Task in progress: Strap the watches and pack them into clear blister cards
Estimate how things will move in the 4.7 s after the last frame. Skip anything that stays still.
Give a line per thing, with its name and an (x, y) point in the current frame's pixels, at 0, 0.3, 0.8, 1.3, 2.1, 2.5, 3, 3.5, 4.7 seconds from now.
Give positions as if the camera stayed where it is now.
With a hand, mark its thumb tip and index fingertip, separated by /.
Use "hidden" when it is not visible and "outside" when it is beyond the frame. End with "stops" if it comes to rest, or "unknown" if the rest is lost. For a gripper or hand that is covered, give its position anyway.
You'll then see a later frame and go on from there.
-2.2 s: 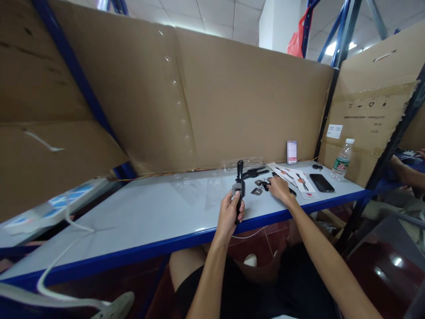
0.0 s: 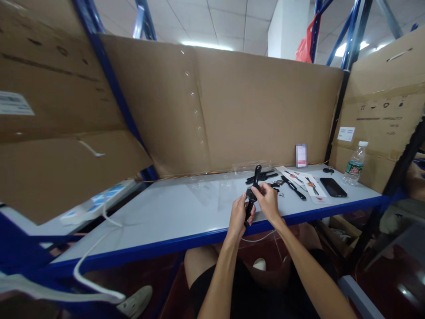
small silvery watch part: hidden hidden hidden hidden (283, 194) (284, 192) (280, 192) (259, 192) hidden
left hand: (249, 190)/(252, 204) (251, 191)/(253, 204) (256, 193)/(256, 204) (258, 194)/(257, 201) (257, 193)/(252, 202) (259, 194)/(256, 202) (257, 192)/(254, 201) (261, 194)/(259, 199) (261, 198)/(255, 196)
right hand: (252, 186)/(256, 193) (254, 186)/(259, 194) (254, 187)/(260, 194) (255, 188)/(259, 195) (282, 196)/(281, 191) (281, 191)/(281, 192) (277, 190)/(279, 191) (259, 193)/(255, 193) (249, 191)/(250, 193)

